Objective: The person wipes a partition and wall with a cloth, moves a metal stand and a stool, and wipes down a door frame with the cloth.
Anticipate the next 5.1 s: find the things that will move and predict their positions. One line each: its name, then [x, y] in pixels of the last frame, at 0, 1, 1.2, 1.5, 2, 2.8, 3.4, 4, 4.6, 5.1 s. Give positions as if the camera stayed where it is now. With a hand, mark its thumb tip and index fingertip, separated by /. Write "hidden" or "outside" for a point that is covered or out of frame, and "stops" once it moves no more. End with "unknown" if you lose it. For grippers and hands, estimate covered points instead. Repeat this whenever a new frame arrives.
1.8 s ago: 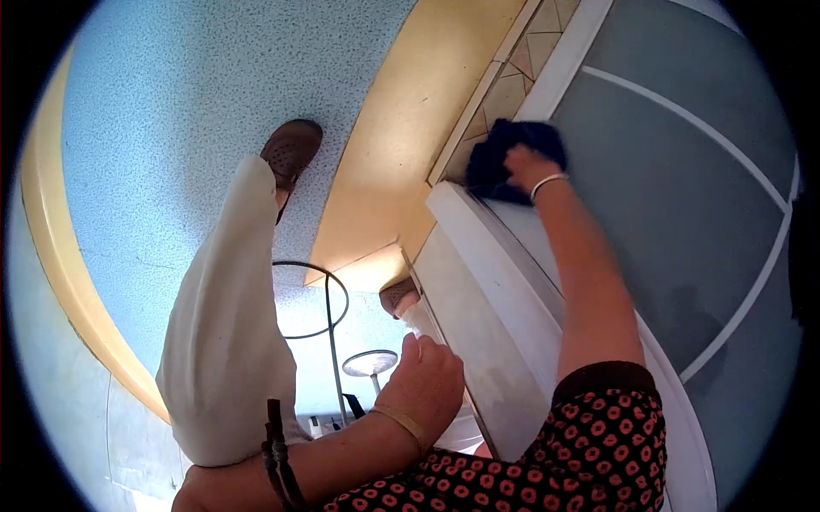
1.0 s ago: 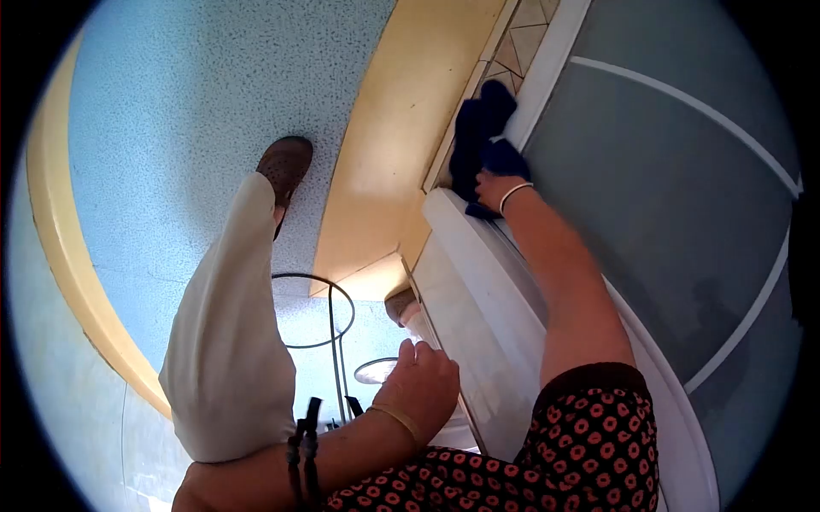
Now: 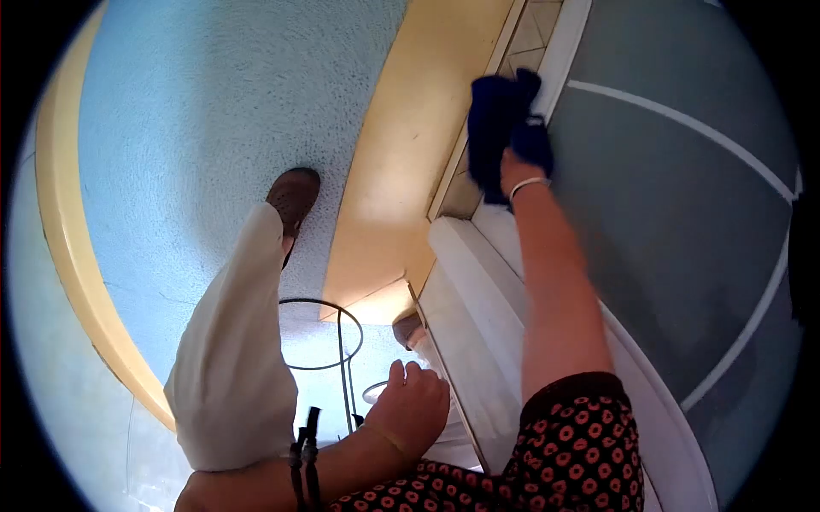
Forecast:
blue cloth: [502, 128] [603, 359] [513, 407] [487, 427] [538, 464] hidden outside hidden outside hidden
left hand: [431, 404]/[434, 380] [469, 384]/[477, 354] [489, 392]/[501, 371] [470, 411]/[470, 406] [577, 467]/[574, 463] unknown
right hand: [506, 155]/[511, 149] [544, 389]/[549, 381] [481, 435]/[482, 432] [443, 446]/[448, 444] [438, 493]/[445, 490] [454, 463]/[462, 459] [457, 455]/[464, 449] [452, 455]/[461, 446] stops

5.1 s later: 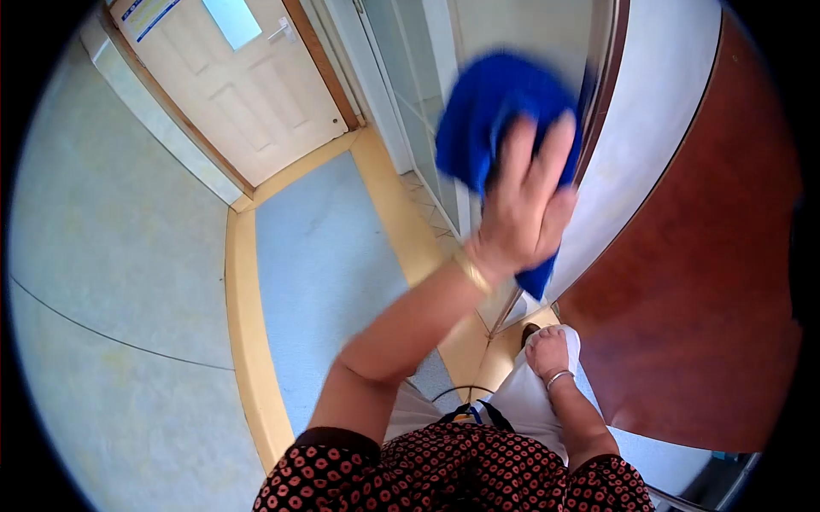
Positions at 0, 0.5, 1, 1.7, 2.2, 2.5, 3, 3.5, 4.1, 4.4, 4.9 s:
blue cloth: [502, 118] [486, 62] [462, 241] [437, 369] [431, 341] [397, 396] [363, 316] [303, 234] [289, 212] [293, 209] [286, 220]
metal-legged stool with orange seat: [466, 402] [466, 402] [466, 402] [466, 402] [451, 408] [431, 388] [380, 325] [324, 262] [317, 251] [317, 251] [314, 260]
left hand: [572, 191]/[563, 122] outside [455, 197]/[443, 182] [435, 346]/[442, 335] [431, 364]/[442, 361] [405, 414]/[409, 412] [363, 329]/[357, 334] [311, 237]/[300, 249] [298, 209]/[289, 219] [293, 207]/[284, 217] [287, 219]/[278, 230]
right hand: [529, 342]/[536, 341] [532, 344]/[540, 343] [528, 348]/[535, 347] [465, 421]/[460, 407] [464, 426]/[475, 426] [432, 403]/[452, 408] [374, 305]/[392, 312] [321, 233]/[332, 237] [316, 207]/[327, 206] [326, 207]/[331, 215] [328, 226]/[334, 231]

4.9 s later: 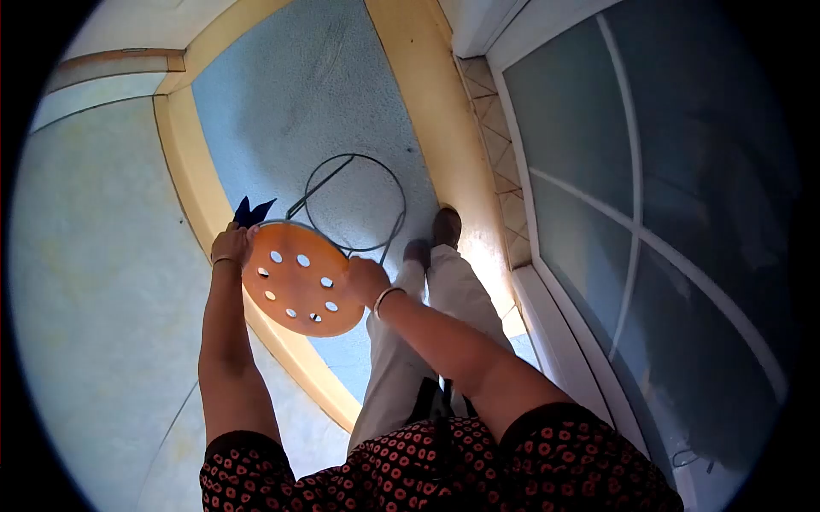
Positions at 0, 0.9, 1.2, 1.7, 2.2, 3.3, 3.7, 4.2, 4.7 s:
blue cloth: [250, 214] [244, 196] outside [370, 229] [639, 179] [497, 30] outside hidden hidden
metal-legged stool with orange seat: [314, 256] [348, 204] stops
left hand: [252, 222]/[243, 235] [242, 187]/[242, 190] [325, 28]/[340, 17] [358, 231]/[380, 215] [317, 54]/[321, 50] [284, 44]/[280, 45] [282, 43]/[280, 46] [287, 46]/[286, 49] [258, 54]/[255, 54]
right hand: [340, 273]/[352, 272] [478, 222]/[480, 217] [457, 164]/[460, 159] [408, 218]/[389, 189] [615, 163]/[673, 213] [498, 42]/[509, 33] outside unknown

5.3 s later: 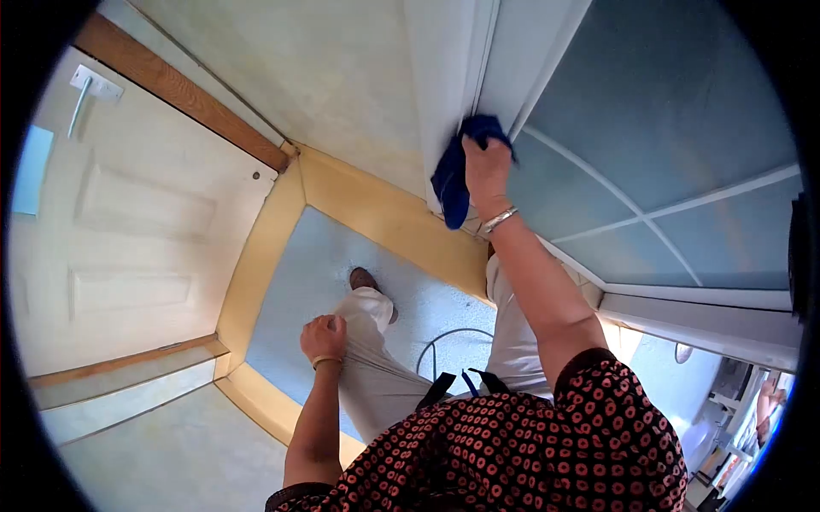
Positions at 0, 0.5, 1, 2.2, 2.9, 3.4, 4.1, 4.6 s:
blue cloth: [461, 160] [455, 174] [450, 150] [463, 150] [458, 164] [467, 130] [475, 85] [450, 180]
right hand: [462, 134]/[470, 143] [442, 165]/[448, 158] [449, 126]/[457, 124] [449, 134]/[457, 134] [449, 141]/[458, 137] [452, 108]/[460, 106] outside [450, 157]/[457, 153]

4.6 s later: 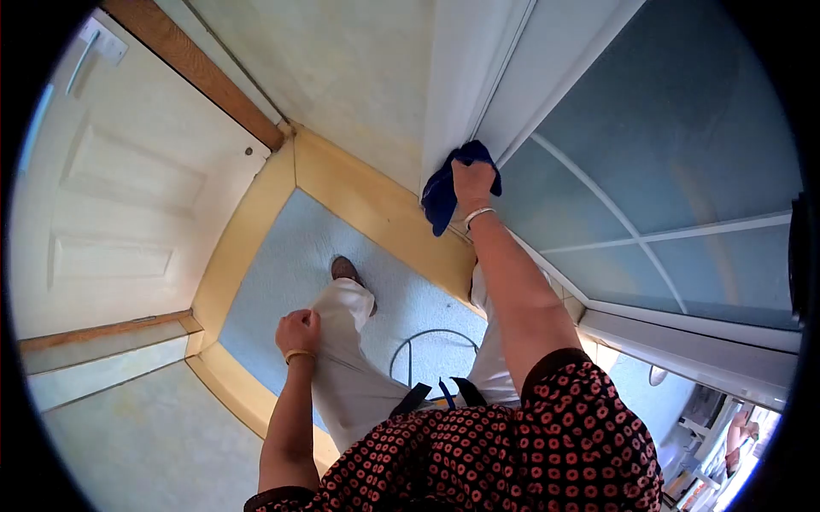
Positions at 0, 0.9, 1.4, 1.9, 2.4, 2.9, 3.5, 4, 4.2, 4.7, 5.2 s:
blue cloth: [451, 179] [453, 173] [490, 40] [438, 118] [429, 137] [423, 118] [453, 29] [434, 114] [436, 146] [420, 195] [423, 208]
left hand: [311, 309]/[309, 311] [313, 306]/[310, 310] [315, 308]/[312, 310] [308, 314]/[305, 318] [310, 314]/[305, 316] [306, 316]/[302, 317] [295, 321]/[295, 325] [297, 321]/[297, 324] [299, 319]/[299, 323] [307, 316]/[302, 313] [310, 317]/[304, 308]
right hand: [455, 155]/[462, 152] [467, 138]/[473, 134] outside [451, 120]/[448, 112] [441, 125]/[439, 121] [444, 79]/[447, 75] outside [443, 113]/[452, 92] [442, 160]/[439, 133] [414, 197]/[408, 194] [428, 213]/[424, 207]

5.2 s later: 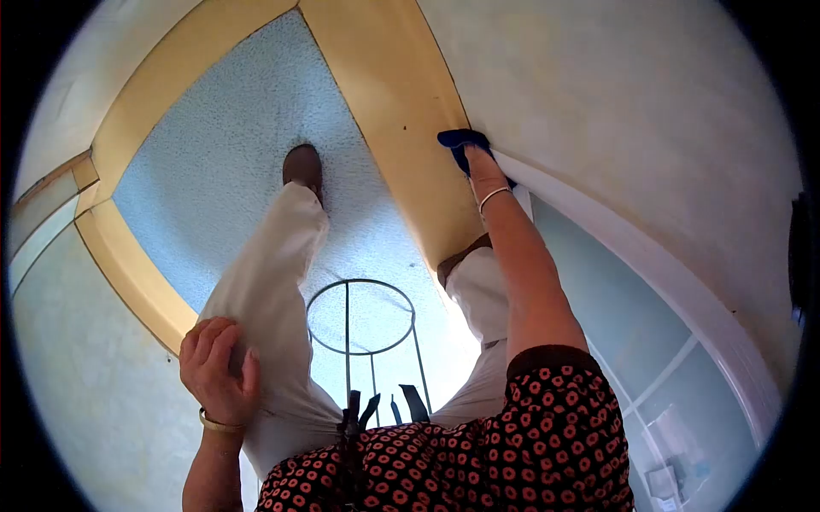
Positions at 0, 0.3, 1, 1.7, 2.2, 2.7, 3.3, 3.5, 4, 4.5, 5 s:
blue cloth: [465, 146] [478, 151] [720, 379] [550, 210] [609, 264] [589, 255] [553, 224] [567, 240] [556, 249] [567, 245] [729, 373]
left hand: [245, 349]/[234, 328] [248, 351]/[238, 332] [228, 345]/[225, 330] [227, 339]/[223, 326] [228, 338]/[224, 327] [229, 341]/[225, 328] [235, 335]/[231, 324] [232, 337]/[232, 326] [227, 340]/[227, 328] [235, 334]/[233, 322] [237, 334]/[232, 318]
right hand: [469, 159]/[466, 144] [492, 176]/[486, 159] [725, 411]/[747, 389] [575, 216]/[576, 195] [647, 292]/[655, 266] [627, 264]/[631, 251] [578, 235]/[579, 213] [592, 245]/[596, 224] [596, 268]/[601, 256] [586, 264]/[595, 247] [746, 391]/[758, 381]

